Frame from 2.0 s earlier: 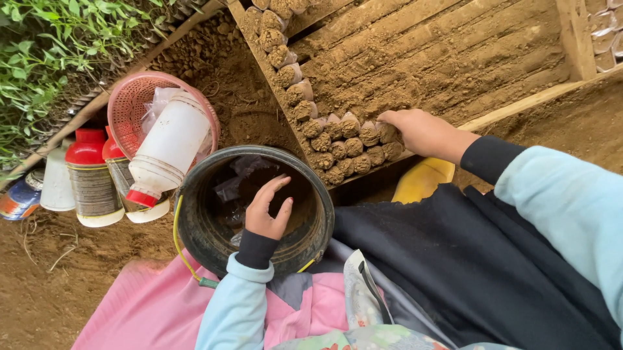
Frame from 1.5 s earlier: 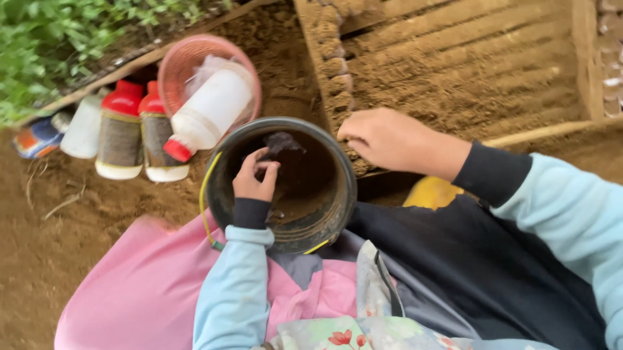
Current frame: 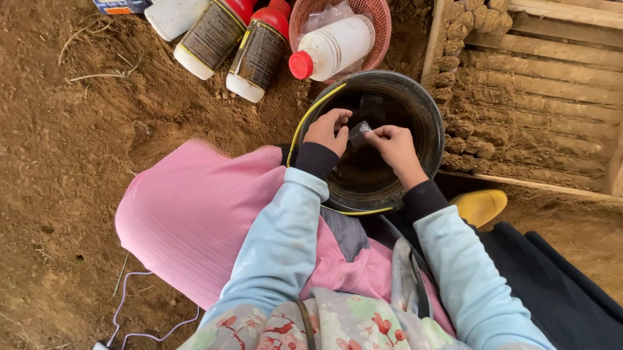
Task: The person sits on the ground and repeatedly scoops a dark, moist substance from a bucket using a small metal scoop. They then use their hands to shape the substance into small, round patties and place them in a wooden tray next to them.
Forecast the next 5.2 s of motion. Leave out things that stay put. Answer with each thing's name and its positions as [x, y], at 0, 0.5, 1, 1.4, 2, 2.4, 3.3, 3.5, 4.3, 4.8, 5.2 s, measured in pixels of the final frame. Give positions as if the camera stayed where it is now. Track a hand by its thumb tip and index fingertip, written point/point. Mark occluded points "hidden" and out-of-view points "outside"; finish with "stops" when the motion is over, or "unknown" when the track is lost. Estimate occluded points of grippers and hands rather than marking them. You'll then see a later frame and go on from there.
small clear plastic seedling bag: [359, 133] [357, 132] [357, 134] [362, 133] [365, 123] [363, 124] [360, 124] [358, 121] [358, 129] [359, 123] [356, 127]
left hand: [345, 129]/[350, 115] [361, 144]/[358, 121] [361, 145]/[360, 130] [353, 138]/[353, 122] [351, 135]/[359, 135] [354, 131]/[363, 121] [353, 131]/[358, 116] [353, 132]/[358, 117] [352, 135]/[357, 129] stops
right hand: [367, 136]/[369, 136] [367, 123]/[373, 137] [365, 126]/[374, 138] [366, 117]/[366, 133] [371, 128]/[374, 132] [372, 129]/[374, 129] [349, 172]/[350, 173] [363, 131]/[360, 138] [348, 170]/[347, 166] [378, 141]/[375, 128] [373, 134]/[372, 117]

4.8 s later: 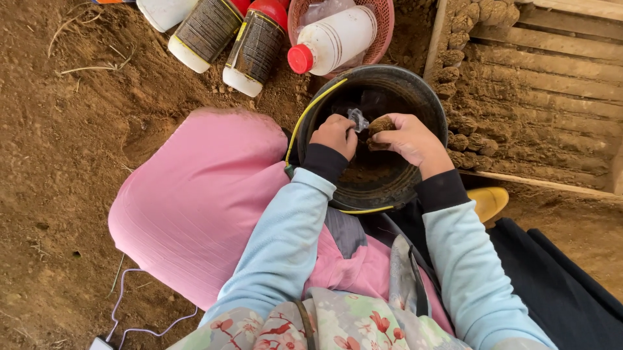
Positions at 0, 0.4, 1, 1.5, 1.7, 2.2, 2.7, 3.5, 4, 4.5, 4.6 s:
small clear plastic seedling bag: [357, 121] [354, 124] [354, 127] [355, 128] [353, 128] [354, 128] [355, 128] [358, 130] [365, 128] [370, 127] [371, 128]
left hand: [351, 130]/[353, 126] [349, 132]/[351, 129] [352, 138]/[353, 121] [356, 138]/[352, 121] [355, 137]/[354, 119] [356, 138]/[358, 120] [356, 136]/[359, 120] [357, 138]/[360, 120] [364, 135]/[369, 118] [361, 138]/[370, 111] [360, 142]/[370, 110]
right hand: [376, 139]/[373, 126] [372, 132]/[370, 115] [360, 133]/[358, 121] [357, 135]/[356, 116] [376, 129]/[369, 113] [342, 173]/[348, 163] [374, 142]/[371, 130] [369, 135]/[366, 121] [364, 126]/[369, 115] [380, 131]/[376, 110] [383, 130]/[377, 109]

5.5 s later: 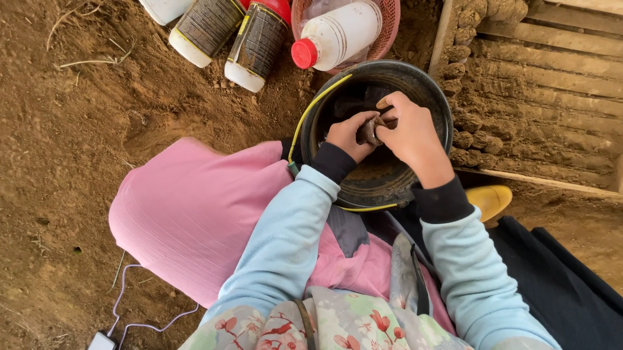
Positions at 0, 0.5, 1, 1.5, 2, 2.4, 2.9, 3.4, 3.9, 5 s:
right hand: [381, 128]/[382, 106] [376, 154]/[387, 148] [343, 172]/[342, 159] [395, 86]/[401, 81] [399, 85]/[389, 98] [397, 91]/[385, 107] [405, 114]/[381, 107] [403, 128]/[372, 122] [392, 136]/[367, 125] [347, 167]/[343, 163]

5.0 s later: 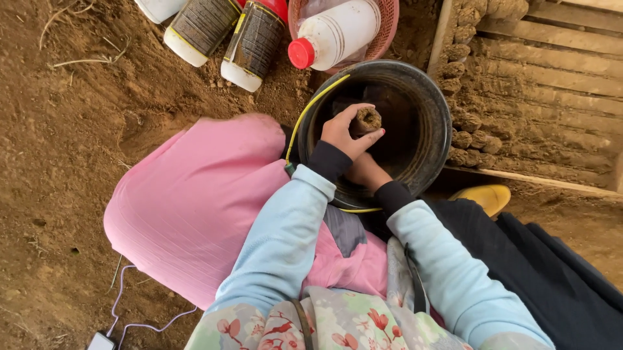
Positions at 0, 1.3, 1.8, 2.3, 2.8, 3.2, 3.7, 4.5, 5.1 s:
small clear plastic seedling bag: [366, 121] [365, 119] [351, 123] [368, 121] [367, 134] [506, 134] [487, 137] [477, 141] [499, 129]
left hand: [380, 133]/[372, 107] [365, 132]/[365, 103] [361, 130]/[349, 96] [369, 135]/[352, 91] [364, 146]/[349, 99] [355, 156]/[361, 127] [378, 141]/[378, 145] [376, 145]/[381, 141] [326, 138]/[334, 125]
right hand: [347, 166]/[343, 162] [387, 122]/[364, 84] [376, 140]/[354, 101] [385, 134]/[370, 88] [383, 144]/[368, 127] [495, 151]/[496, 136] [476, 152]/[473, 143] [481, 148]/[463, 135] [402, 154]/[393, 150]

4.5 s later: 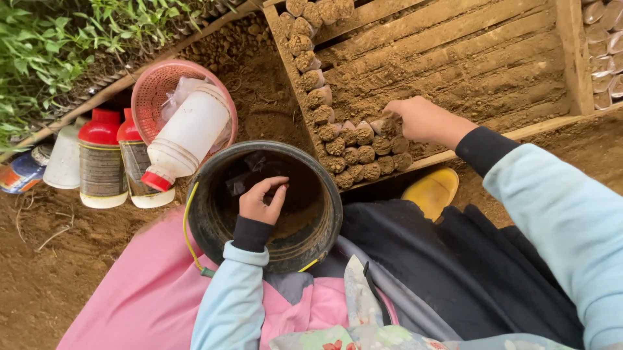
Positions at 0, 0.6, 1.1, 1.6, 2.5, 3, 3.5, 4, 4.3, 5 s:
small clear plastic seedling bag: [387, 125] [361, 134] stops
small clear plastic seedling bag: hidden [274, 199] [274, 187] [272, 175] [276, 181] [270, 176] [261, 170] [266, 168] [266, 171] [264, 174]
left hand: [282, 186]/[286, 179] [253, 186]/[256, 169] [246, 183]/[246, 159] [247, 178]/[249, 156] [268, 177]/[266, 166] [260, 170]/[267, 167] [258, 169]/[258, 157] [264, 170]/[271, 158] [266, 177]/[265, 162] [272, 176]/[268, 160]
right hand: [406, 121]/[387, 112] [311, 182]/[307, 176] [275, 188]/[283, 168] [289, 165]/[291, 160] [285, 165]/[281, 166] [307, 150]/[305, 141] [322, 188]/[322, 169] [292, 198]/[291, 189] [270, 178]/[266, 162] [263, 186]/[260, 170]

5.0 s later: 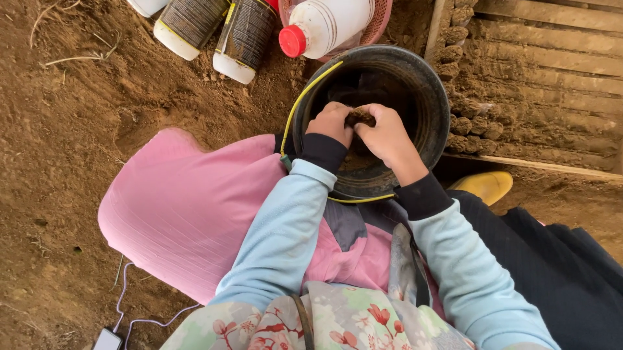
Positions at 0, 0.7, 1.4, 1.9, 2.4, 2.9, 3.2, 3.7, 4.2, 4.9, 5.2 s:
small clear plastic seedling bag: [352, 119] [351, 119] [354, 119] [352, 120] [355, 117] [360, 117] [362, 119] [373, 121] [374, 112] [368, 115] [370, 115]
left hand: [348, 127]/[351, 111] [348, 126]/[353, 111] [350, 125]/[358, 113] [351, 127]/[358, 111] [353, 126]/[359, 109] [357, 124]/[364, 106] [365, 124]/[372, 108] [367, 132]/[381, 92] [376, 122]/[375, 100] [377, 124]/[377, 102] [369, 126]/[374, 103]
right hand: [356, 126]/[353, 112] [391, 124]/[383, 109] [338, 161]/[344, 155] [369, 124]/[365, 108] [367, 125]/[365, 108] [386, 110]/[379, 100] [366, 119]/[370, 107] [383, 122]/[380, 103] [403, 87]/[398, 84] [345, 167]/[345, 155] [353, 156]/[348, 141]

